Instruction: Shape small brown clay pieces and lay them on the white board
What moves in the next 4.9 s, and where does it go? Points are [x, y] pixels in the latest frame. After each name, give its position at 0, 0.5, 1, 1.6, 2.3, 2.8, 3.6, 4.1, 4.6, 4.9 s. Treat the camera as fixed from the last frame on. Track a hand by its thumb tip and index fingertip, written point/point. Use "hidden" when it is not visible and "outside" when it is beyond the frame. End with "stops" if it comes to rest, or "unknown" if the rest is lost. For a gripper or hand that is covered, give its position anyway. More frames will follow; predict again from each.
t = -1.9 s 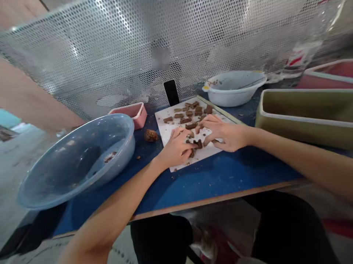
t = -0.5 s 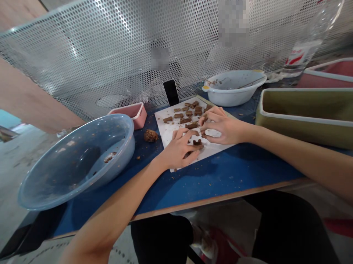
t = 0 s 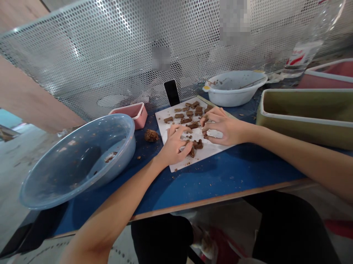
left hand: [191, 142]/[189, 151] [195, 148]/[195, 153] [193, 149]/[192, 155] [190, 149]/[193, 152] [191, 150]/[194, 153] [191, 150]/[196, 152] [191, 150]/[198, 150] stops
right hand: [205, 138]/[203, 136] [205, 138]/[202, 136] [206, 141]/[203, 139] [204, 145]/[200, 144] stops

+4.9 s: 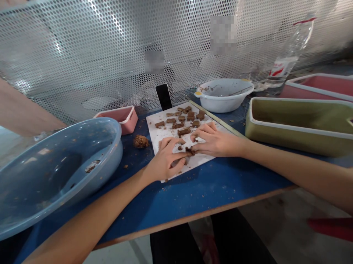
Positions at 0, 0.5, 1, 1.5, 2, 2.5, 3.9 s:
left hand: [183, 159]/[191, 157] [183, 159]/[191, 155] [183, 159]/[190, 155] [183, 159]/[191, 154] [182, 159]/[190, 156] [181, 157]/[188, 154] [177, 154]/[182, 149]
right hand: [196, 150]/[194, 150] [195, 151]/[192, 149] [199, 147]/[198, 145] [195, 150]/[194, 149] [196, 151]/[194, 148] [197, 149]/[194, 151] [197, 158]/[191, 157]

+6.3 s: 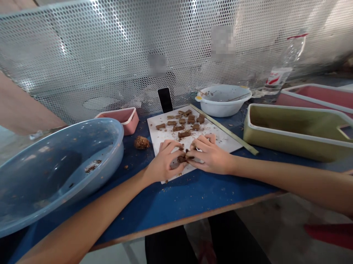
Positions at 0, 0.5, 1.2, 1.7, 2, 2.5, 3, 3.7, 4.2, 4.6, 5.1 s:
small brown clay piece: [181, 158] [178, 158] [173, 156] stops
rolled brown clay strip: hidden hidden hidden hidden [220, 121] [208, 135] [209, 133] [209, 137] [208, 133] stops
left hand: [185, 161]/[185, 158] [181, 160]/[181, 161] [178, 153]/[175, 161] [176, 151]/[176, 157] stops
right hand: [187, 159]/[188, 158] [195, 152]/[193, 150] [277, 106]/[285, 117] [265, 114]/[273, 117] [214, 121]/[222, 128] [203, 136]/[199, 138] [202, 134]/[199, 134] [203, 139]/[202, 142] [203, 138]/[200, 136] [202, 139]/[201, 140] [208, 132]/[199, 135]

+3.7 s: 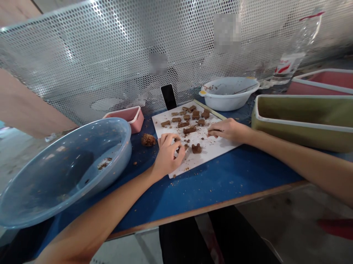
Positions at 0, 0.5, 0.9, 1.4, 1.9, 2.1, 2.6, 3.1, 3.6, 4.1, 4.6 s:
rolled brown clay strip: [215, 131] [214, 128] [215, 130] [213, 129] [214, 128] [214, 129] [213, 129] [211, 130] [215, 127] [211, 125] [215, 128]
right hand: [208, 134]/[207, 137] [208, 133]/[206, 131] [208, 133]/[206, 135] [213, 126]/[205, 130] [207, 133]/[207, 132] [206, 135]/[209, 132] [208, 129]/[203, 130] [210, 129]/[203, 131] [209, 127]/[213, 133] [209, 125]/[203, 127] [207, 132]/[207, 131]

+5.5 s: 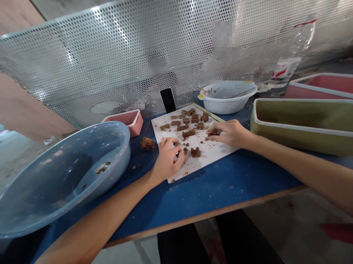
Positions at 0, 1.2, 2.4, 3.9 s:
right hand: [206, 138]/[209, 135] [207, 136]/[199, 135] [209, 135]/[207, 138] [207, 136]/[205, 135]

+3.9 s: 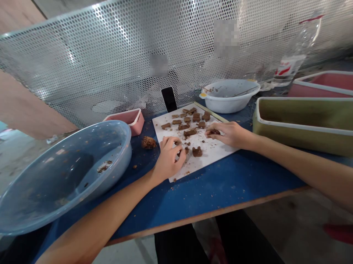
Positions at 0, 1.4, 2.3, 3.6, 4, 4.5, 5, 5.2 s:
rolled brown clay strip: [212, 132] [211, 133] [204, 133] [190, 145] [188, 149] stops
left hand: [184, 149]/[183, 156] [185, 150]/[184, 153] [180, 151]/[183, 151] [191, 147]/[193, 152] [194, 151]/[198, 155] [192, 150]/[188, 164] stops
right hand: [208, 135]/[206, 134] [207, 138]/[198, 128] [198, 137]/[197, 136] [194, 148]/[189, 145] [197, 149]/[188, 150] [192, 157]/[187, 153] stops

